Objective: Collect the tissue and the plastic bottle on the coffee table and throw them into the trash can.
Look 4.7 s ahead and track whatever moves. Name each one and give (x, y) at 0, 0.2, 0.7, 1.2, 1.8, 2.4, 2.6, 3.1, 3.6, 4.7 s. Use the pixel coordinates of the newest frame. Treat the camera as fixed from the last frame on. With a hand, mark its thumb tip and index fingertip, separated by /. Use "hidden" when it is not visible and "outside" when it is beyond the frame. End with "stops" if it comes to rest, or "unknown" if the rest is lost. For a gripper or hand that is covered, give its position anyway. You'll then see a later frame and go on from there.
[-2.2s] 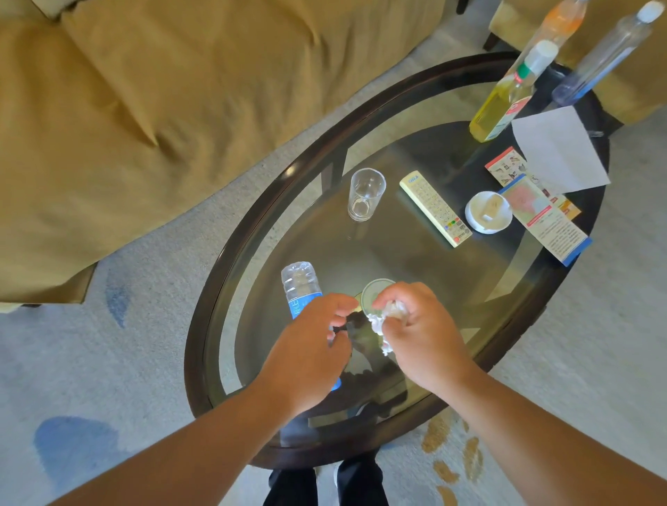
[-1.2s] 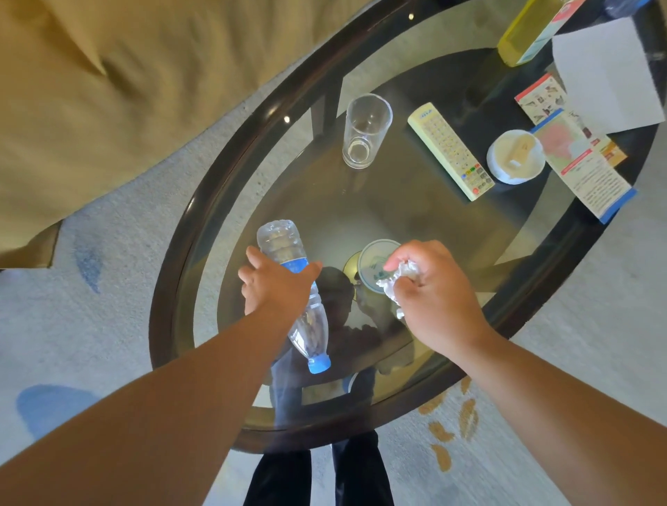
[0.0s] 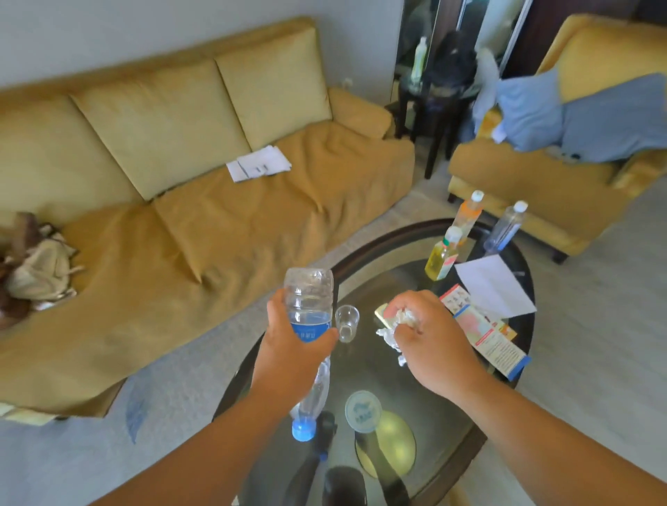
crumpled white tissue: (397, 330) (419, 306) (556, 365) hidden hidden hidden hidden hidden hidden hidden
clear plastic bottle with blue label and cap: (308, 349) (310, 335) (309, 433) hidden hidden hidden hidden hidden hidden hidden
left hand: (333, 329)/(301, 297) (348, 308)/(308, 263) (422, 338)/(369, 234) unknown
right hand: (403, 324)/(384, 318) (422, 299)/(403, 295) (563, 372)/(525, 365) unknown

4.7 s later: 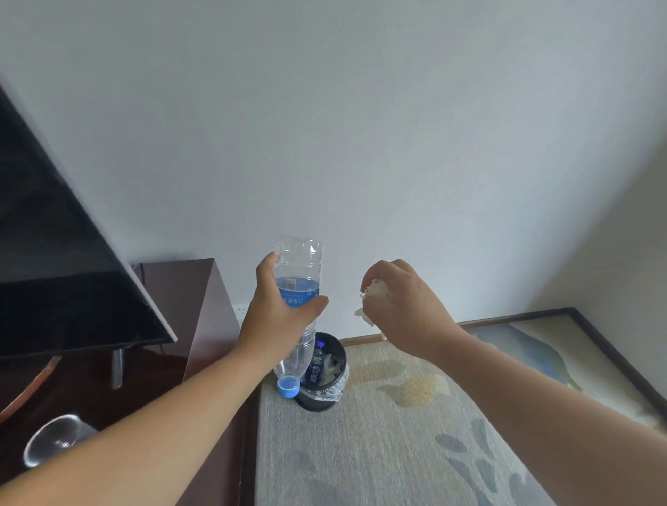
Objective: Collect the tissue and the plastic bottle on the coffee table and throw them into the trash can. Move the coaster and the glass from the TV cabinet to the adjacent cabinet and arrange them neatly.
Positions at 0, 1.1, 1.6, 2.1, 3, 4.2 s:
crumpled white tissue: (373, 298) (337, 296) (331, 342) (329, 369) stops
clear plastic bottle with blue label and cap: (296, 311) (297, 283) (300, 327) (303, 358) (301, 367) (301, 367)
left hand: (324, 295)/(280, 250) (308, 270)/(290, 258) (310, 320)/(294, 310) (311, 357)/(297, 347) (309, 289)/(294, 274) (264, 175)/(230, 143)
right hand: (367, 298)/(360, 290) (346, 276)/(330, 267) (334, 324)/(323, 317) (329, 357)/(325, 348) (328, 275)/(324, 267) (311, 159)/(303, 131)

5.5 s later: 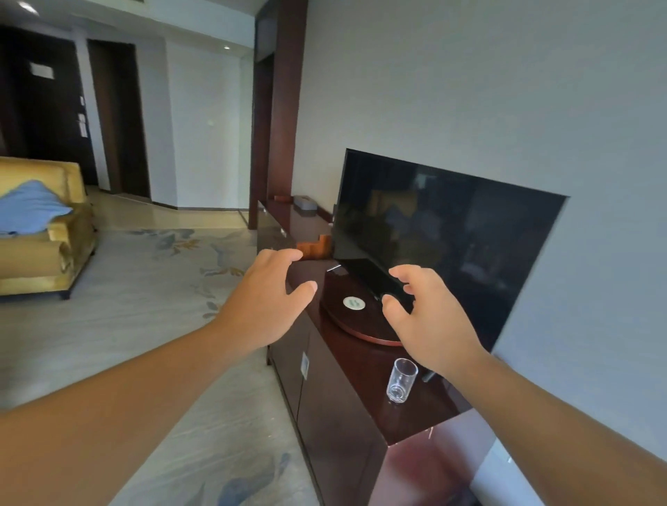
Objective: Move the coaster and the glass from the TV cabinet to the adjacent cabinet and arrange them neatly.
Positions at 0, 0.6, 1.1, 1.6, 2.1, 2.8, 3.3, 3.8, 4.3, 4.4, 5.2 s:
clear drinking glass: (401, 381) (401, 381) (401, 381) (401, 381) (401, 381) (401, 381) (401, 381) (404, 379) (401, 325) (398, 312) (369, 268)
left hand: (314, 275)/(302, 244) (328, 264)/(320, 244) (354, 278)/(349, 264) (347, 267)/(349, 257) (376, 294)/(381, 286) (396, 336)/(403, 333) (391, 346)/(400, 343) (388, 345)/(397, 343) (384, 314)/(390, 310) (381, 305)/(387, 300) (351, 261)/(356, 255)
right hand: (384, 293)/(388, 266) (374, 280)/(377, 260) (395, 287)/(399, 273) (380, 279)/(389, 270) (407, 316)/(417, 311) (395, 347)/(421, 356) (386, 366)/(424, 376) (387, 371)/(410, 367) (385, 319)/(403, 319) (383, 307)/(400, 305) (356, 263)/(372, 262)

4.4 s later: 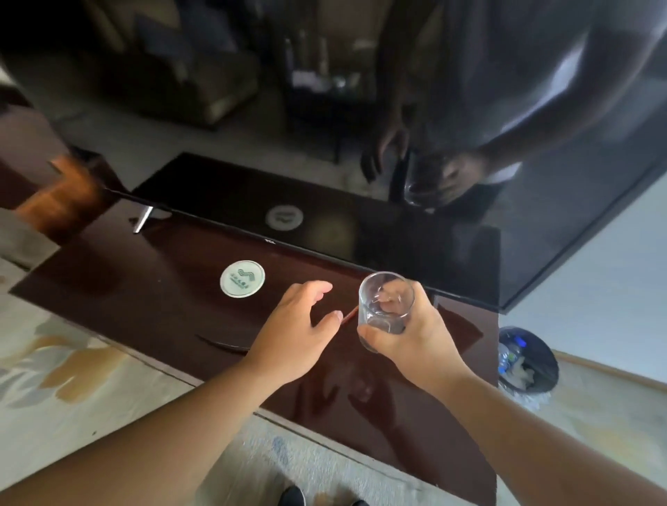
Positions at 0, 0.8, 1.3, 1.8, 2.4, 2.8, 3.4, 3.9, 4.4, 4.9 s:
clear drinking glass: (384, 309) (251, 249) (234, 254) (269, 278) (283, 273) (282, 273) (278, 272) (222, 214) (59, 166) outside
round white coaster with green logo: (242, 279) (242, 279) (242, 279) (242, 279) (246, 280) (244, 278) (236, 276) (163, 221) outside outside
left hand: (336, 311)/(333, 282) (187, 245)/(186, 217) (195, 257)/(203, 235) (233, 272)/(239, 256) (239, 273)/(237, 259) (236, 272)/(230, 262) (230, 261)/(236, 260) (157, 208)/(161, 209) outside outside
right hand: (359, 331)/(380, 292) (214, 266)/(246, 227) (198, 260)/(232, 233) (236, 283)/(269, 261) (253, 277)/(284, 256) (252, 278)/(282, 256) (247, 278)/(277, 253) (186, 227)/(219, 194) (10, 187)/(42, 136) outside

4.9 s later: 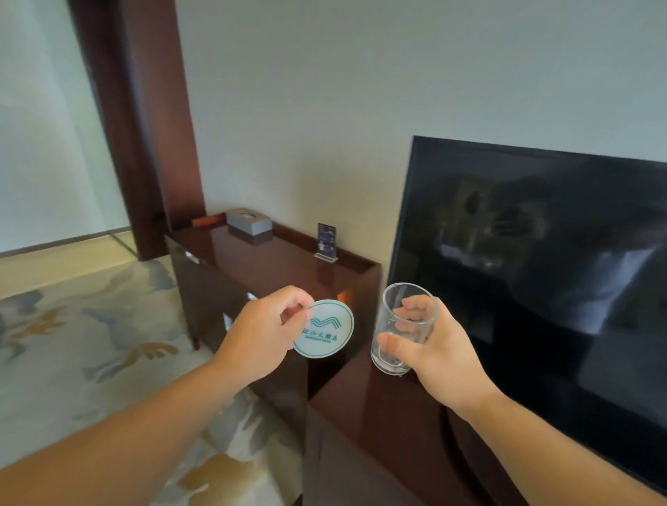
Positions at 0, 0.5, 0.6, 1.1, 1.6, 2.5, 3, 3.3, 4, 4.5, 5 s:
clear drinking glass: (402, 328) (250, 290) (239, 282) (209, 245) (164, 223) (194, 202) (196, 188) (209, 192) (265, 197) (275, 201) (283, 212)
round white coaster with green logo: (323, 329) (174, 304) (166, 296) (153, 260) (110, 232) (161, 206) (175, 193) (191, 194) (244, 197) (260, 202) (270, 215)
left hand: (306, 312)/(312, 313) (157, 291)/(163, 291) (149, 284)/(155, 285) (139, 253)/(144, 253) (103, 227)/(106, 227) (157, 203)/(159, 203) (177, 191)/(178, 191) (194, 193)/(196, 193) (247, 197)/(248, 197) (263, 203)/(263, 203) (273, 215)/(274, 215)
right hand: (379, 341)/(400, 302) (228, 303)/(248, 273) (218, 294)/(237, 265) (192, 253)/(205, 232) (146, 229)/(164, 211) (181, 204)/(195, 193) (185, 188)/(202, 184) (200, 192)/(216, 187) (256, 196)/(270, 194) (267, 201)/(280, 200) (274, 212)/(289, 211)

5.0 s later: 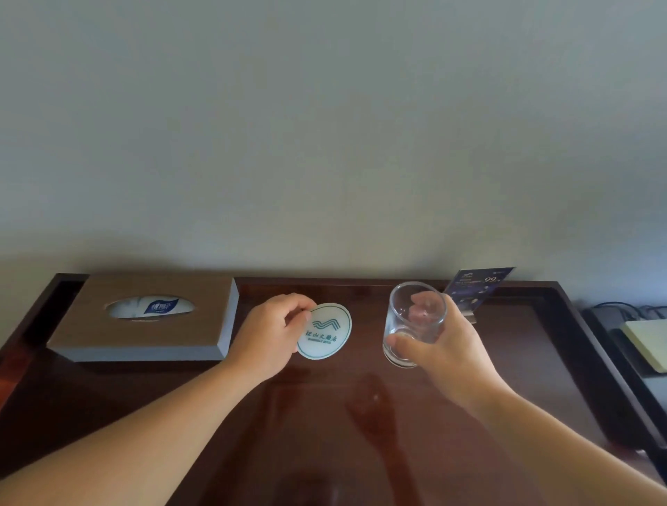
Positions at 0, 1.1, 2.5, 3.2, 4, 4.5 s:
clear drinking glass: (413, 323) (437, 328) (427, 317) (383, 295) (380, 302) (379, 303)
round white coaster with green logo: (323, 331) (370, 316) (377, 313) stops
left hand: (304, 311)/(318, 312) (344, 305)/(350, 298) (371, 334)/(360, 301) (346, 332)/(343, 303) (366, 330)/(361, 301) (366, 329)/(359, 298)
right hand: (388, 342)/(409, 299) (419, 343)/(433, 309) (411, 330)/(423, 298) (368, 306)/(379, 276) (378, 323)/(381, 298) (379, 324)/(382, 298)

